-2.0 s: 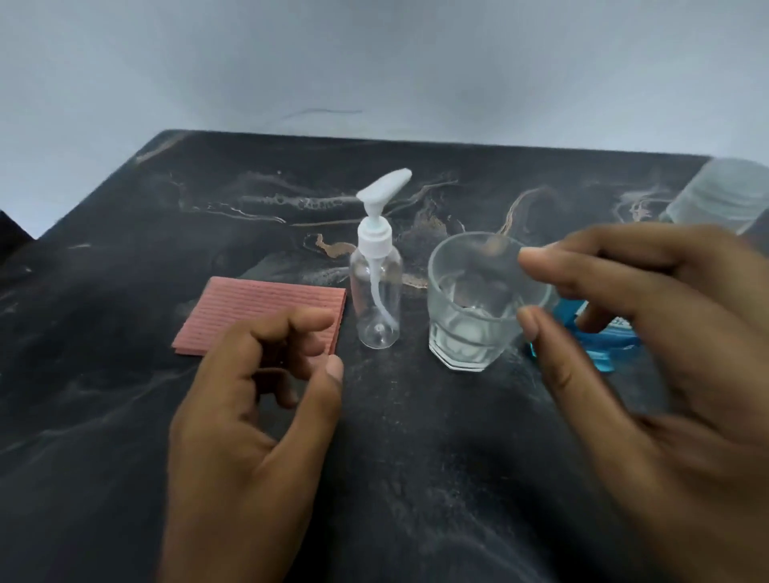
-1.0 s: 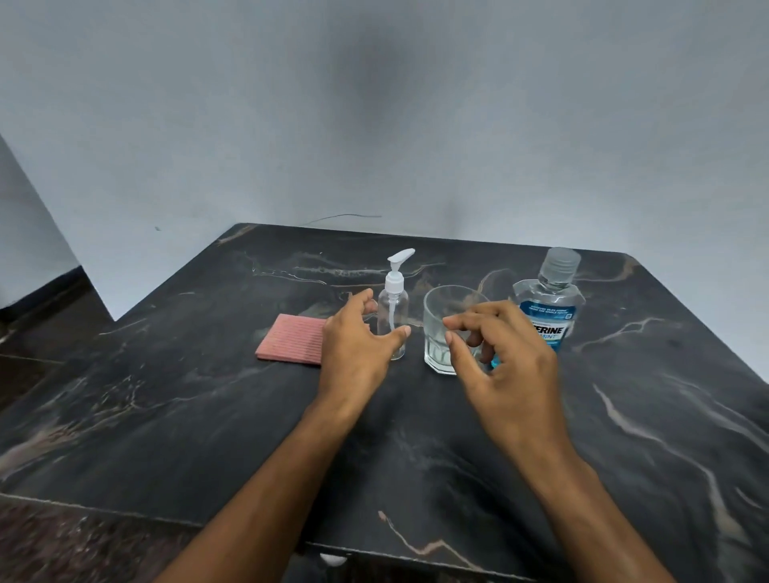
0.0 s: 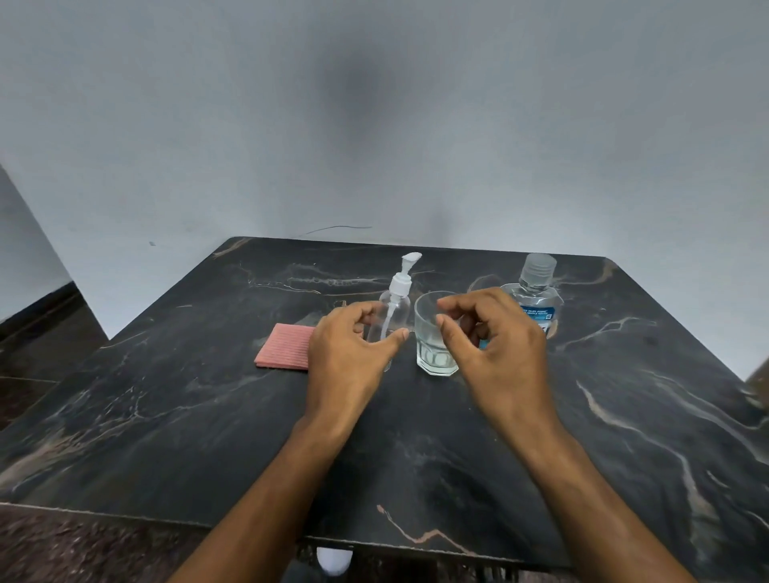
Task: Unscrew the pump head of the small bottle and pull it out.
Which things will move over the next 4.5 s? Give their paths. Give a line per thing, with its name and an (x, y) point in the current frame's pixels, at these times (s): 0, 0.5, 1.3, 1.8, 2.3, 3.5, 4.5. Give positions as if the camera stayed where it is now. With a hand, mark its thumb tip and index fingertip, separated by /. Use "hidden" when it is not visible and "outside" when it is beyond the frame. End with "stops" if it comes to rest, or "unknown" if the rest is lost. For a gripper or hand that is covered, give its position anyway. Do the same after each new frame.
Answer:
small clear plastic bottle: (387, 325) (404, 370) (410, 380) (416, 379) (414, 376) (410, 377) (396, 374)
white pump head with tube: (401, 282) (440, 325) (447, 333) (445, 336) (449, 331) (450, 326) (497, 283)
left hand: (408, 329)/(390, 309) (429, 384)/(400, 348) (433, 397)/(398, 348) (438, 397)/(406, 351) (438, 390)/(407, 346) (430, 392)/(404, 346) (419, 389)/(390, 340)
right hand: (439, 316)/(440, 303) (420, 318)/(439, 343) (433, 340)/(442, 344) (444, 347)/(447, 319) (436, 336)/(446, 323) (431, 330)/(448, 320) (494, 284)/(499, 280)

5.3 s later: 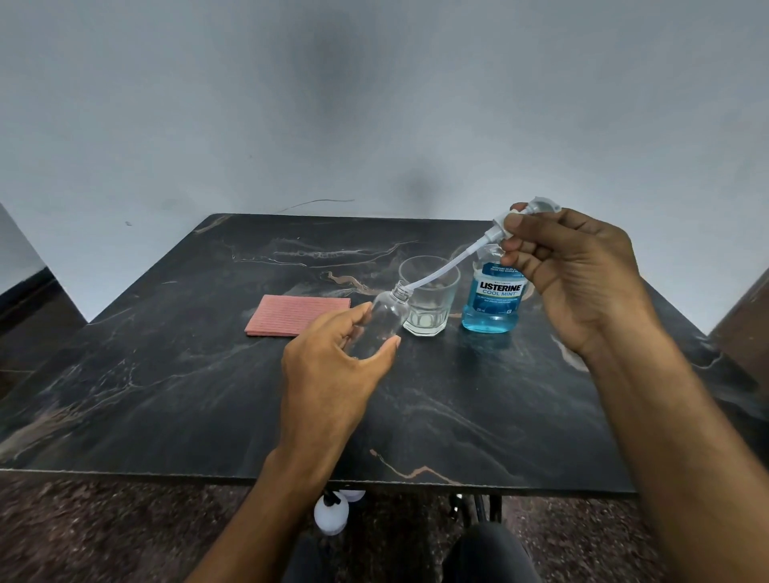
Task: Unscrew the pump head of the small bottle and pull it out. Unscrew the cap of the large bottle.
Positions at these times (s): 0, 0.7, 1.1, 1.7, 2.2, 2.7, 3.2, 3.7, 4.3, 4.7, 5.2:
small clear plastic bottle: (377, 323) (368, 318) (371, 324) (388, 332) (399, 331) (404, 327) (402, 325) (385, 334) (378, 342) (385, 354) (385, 354)
white pump head with tube: (505, 225) (506, 294) (515, 332) (503, 369) stops
large Listerine mouthwash bottle: (496, 288) (496, 288) (496, 288) (496, 288) (496, 288) (496, 288) (496, 288) (499, 287) (501, 290) (518, 273) (481, 328)
translucent mouthwash cap: (515, 229) (515, 229) (515, 229) (515, 229) (515, 229) (515, 229) (515, 229) (514, 228) (515, 231) (538, 203) (492, 244)
left hand: (399, 340)/(371, 295) (388, 331)/(364, 293) (387, 338)/(365, 302) (403, 347)/(377, 305) (413, 348)/(387, 303) (415, 347)/(389, 302) (415, 345)/(392, 297) (401, 343)/(375, 318) (396, 351)/(368, 330) (407, 357)/(355, 312) (483, 234)/(466, 194)
right hand: (505, 223)/(509, 215) (506, 304)/(496, 272) (516, 337)/(512, 316) (499, 375)/(498, 355) (497, 382)/(496, 354) (512, 323)/(517, 302) (509, 253)/(548, 209) (493, 276)/(499, 247) (491, 279)/(501, 254) (508, 256)/(521, 234) (478, 321)/(473, 273)

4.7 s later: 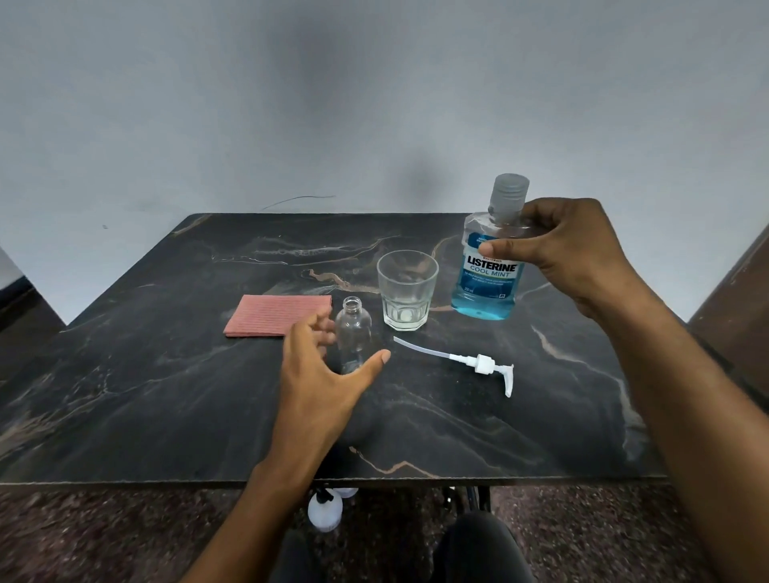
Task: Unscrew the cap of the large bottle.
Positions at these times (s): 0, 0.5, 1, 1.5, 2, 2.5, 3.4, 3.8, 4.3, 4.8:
large Listerine mouthwash bottle: (491, 264) (452, 321) (450, 343) (448, 341) (448, 339) (446, 339) (440, 341) (430, 339) (420, 344) (420, 345)
translucent mouthwash cap: (508, 194) (459, 237) (454, 261) (447, 253) (444, 252) (443, 241) (381, 223) (284, 313) (275, 361) (292, 370)
left hand: (385, 353)/(332, 309) (447, 227)/(433, 187) (460, 263)/(463, 245) (485, 260)/(441, 241) (448, 268)/(442, 213) (449, 244)/(429, 200) (384, 228)/(385, 195) (277, 330)/(281, 307) (270, 365)/(271, 351) (285, 379)/(270, 355)
right hand: (482, 248)/(495, 225) (450, 314)/(444, 267) (442, 329)/(437, 288) (430, 326)/(435, 286) (425, 322)/(430, 283) (428, 326)/(431, 287) (423, 331)/(428, 291) (417, 330)/(420, 286) (411, 335)/(414, 290) (409, 339)/(412, 293)

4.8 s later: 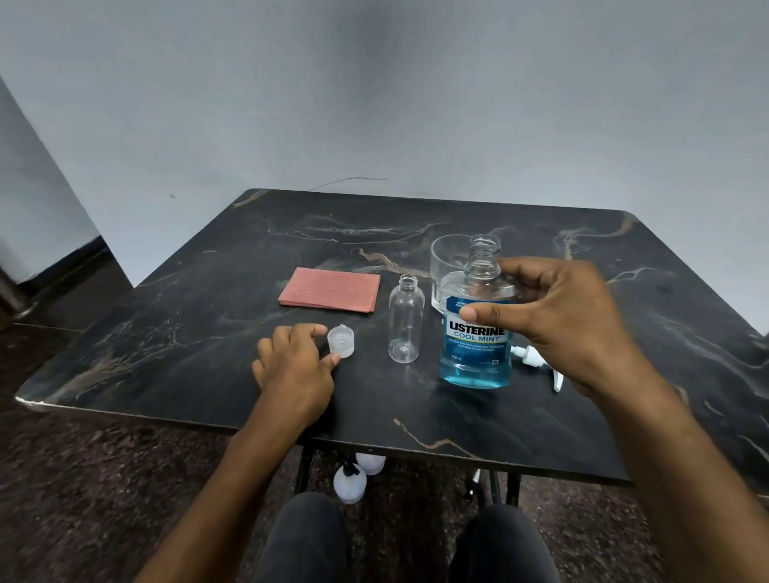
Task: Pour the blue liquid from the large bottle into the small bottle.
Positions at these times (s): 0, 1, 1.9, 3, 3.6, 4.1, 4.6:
small clear plastic bottle: (406, 321) (407, 313) (436, 285) (435, 292) (438, 290) stops
large Listerine mouthwash bottle: (478, 326) (494, 316) (523, 289) (524, 270) (525, 265) (526, 262) (526, 258)
left hand: (334, 349)/(321, 326) (425, 316)/(407, 284) (448, 309)/(434, 265) (453, 313)/(434, 264) stops
right hand: (468, 319)/(471, 274) (486, 287)/(500, 244) (491, 298)/(489, 242) (501, 298)/(490, 243) (503, 291)/(490, 241) (505, 291)/(491, 241) (509, 282)/(493, 236)

